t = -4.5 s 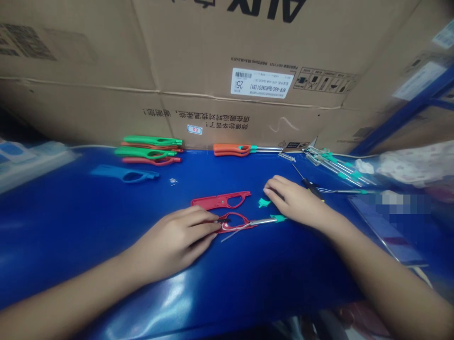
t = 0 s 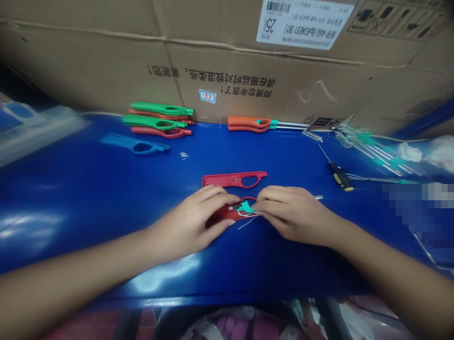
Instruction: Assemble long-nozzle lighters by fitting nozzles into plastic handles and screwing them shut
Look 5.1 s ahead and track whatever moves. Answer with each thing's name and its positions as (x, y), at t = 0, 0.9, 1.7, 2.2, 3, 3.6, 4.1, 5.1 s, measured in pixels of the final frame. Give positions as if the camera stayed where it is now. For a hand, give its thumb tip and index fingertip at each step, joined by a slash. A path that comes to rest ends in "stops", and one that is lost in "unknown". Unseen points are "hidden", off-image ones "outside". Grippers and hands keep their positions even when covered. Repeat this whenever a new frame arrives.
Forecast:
left hand: (233, 220)/(242, 204) (225, 222)/(248, 208) (224, 224)/(247, 211) (222, 224)/(247, 216) (227, 224)/(248, 214) (226, 223)/(248, 215) (228, 224)/(245, 216) (220, 230)/(237, 218)
right hand: (260, 212)/(254, 213) (268, 216)/(261, 216) (265, 214)/(263, 217) (260, 215)/(264, 216) (263, 211)/(260, 215) (265, 211)/(262, 216) (267, 215)/(261, 218) (260, 220)/(258, 216)

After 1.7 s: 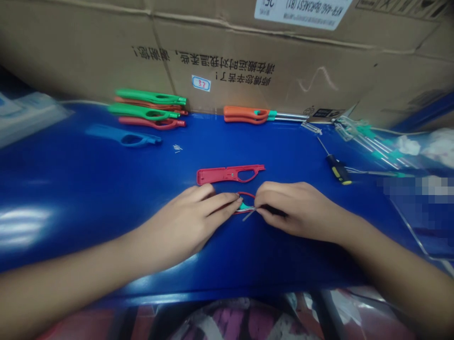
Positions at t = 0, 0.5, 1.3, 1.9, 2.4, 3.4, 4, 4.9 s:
left hand: (219, 220)/(243, 206) (217, 220)/(244, 211) (222, 219)/(244, 209) (221, 219)/(245, 210) (223, 219)/(241, 211) (215, 226)/(233, 213) (217, 224)/(234, 215) (220, 214)/(234, 206)
right hand: (262, 209)/(260, 212) (257, 210)/(260, 211) (259, 206)/(257, 209) (261, 206)/(258, 211) (263, 210)/(257, 213) (257, 216)/(254, 211) (251, 227)/(238, 205) (313, 130)/(313, 128)

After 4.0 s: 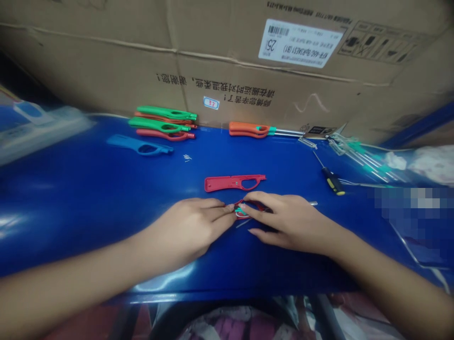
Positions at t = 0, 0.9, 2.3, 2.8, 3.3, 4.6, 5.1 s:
small teal plastic trigger: (241, 211) (246, 208) (252, 204) stops
small clear gas tank: (308, 143) (308, 141) (234, 194) (240, 201) (238, 205) (242, 208) (242, 208)
left hand: (223, 226)/(238, 219) (226, 217)/(239, 211) (230, 204)/(241, 196) (235, 207)/(247, 202) (235, 210)/(246, 205) (238, 211)/(245, 207) (239, 211)/(245, 210)
right hand: (254, 231)/(241, 210) (309, 144)/(308, 142) (258, 222)/(256, 223) (261, 212)/(254, 213) (261, 210)/(251, 203) (254, 211)/(256, 213) (254, 210)/(255, 213)

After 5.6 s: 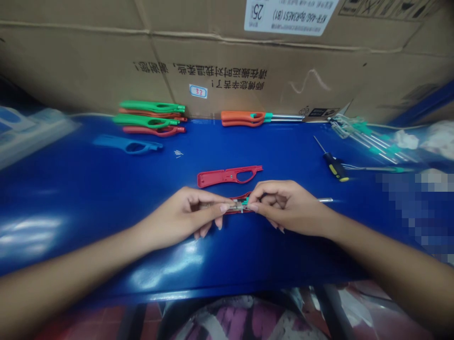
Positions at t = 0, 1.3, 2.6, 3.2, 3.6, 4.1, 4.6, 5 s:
left hand: (232, 208)/(241, 206) (233, 209)/(242, 207) (234, 210)/(239, 216) (234, 209)/(237, 219) (235, 208)/(238, 218) (234, 209)/(241, 209) stops

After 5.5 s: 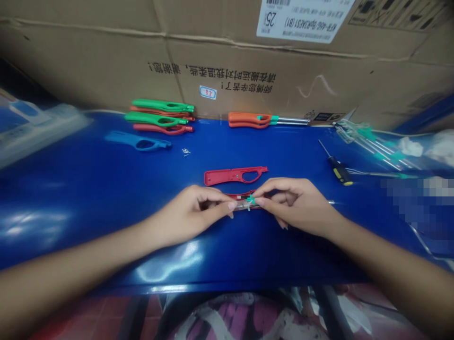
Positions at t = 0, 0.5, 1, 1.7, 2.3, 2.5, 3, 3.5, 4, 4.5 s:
small clear gas tank: (240, 205) (240, 207) (232, 202) stops
left hand: (240, 207)/(241, 215) (237, 209)/(246, 205) (228, 202)/(227, 203) (228, 206)/(235, 202) (227, 205)/(238, 201) (228, 205)/(237, 200) (226, 206)/(237, 201) (226, 206)/(237, 202) (227, 209)/(235, 204) (228, 208)/(234, 204)
right hand: (254, 201)/(253, 201) (251, 206)/(250, 211) (261, 198)/(251, 190) (253, 208)/(244, 195) (254, 208)/(244, 197) (256, 204)/(244, 197) (264, 201)/(244, 196) (265, 210)/(244, 202) (262, 220)/(242, 205) (263, 213)/(244, 199)

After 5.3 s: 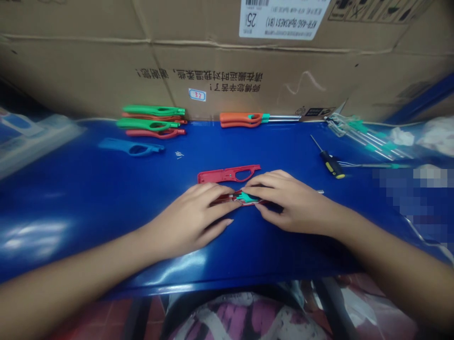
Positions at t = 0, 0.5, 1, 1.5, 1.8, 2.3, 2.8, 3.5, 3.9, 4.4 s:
red handle cover half: (228, 174) (228, 174) (228, 174) (237, 174) (241, 169) (236, 185) (241, 189) (241, 197) stops
left hand: (229, 220)/(244, 204) (228, 221)/(243, 204) (228, 220)/(243, 205) (221, 210)/(230, 191) (226, 210)/(234, 192) (215, 195)/(232, 178) (223, 207)/(233, 184) (221, 212)/(233, 194) stops
right hand: (258, 204)/(241, 196) (262, 201)/(243, 195) (263, 196)/(247, 190) (267, 178)/(259, 176) (262, 178)/(262, 178) (261, 176)/(257, 176) (255, 193)/(248, 179) (255, 205)/(247, 190) stops

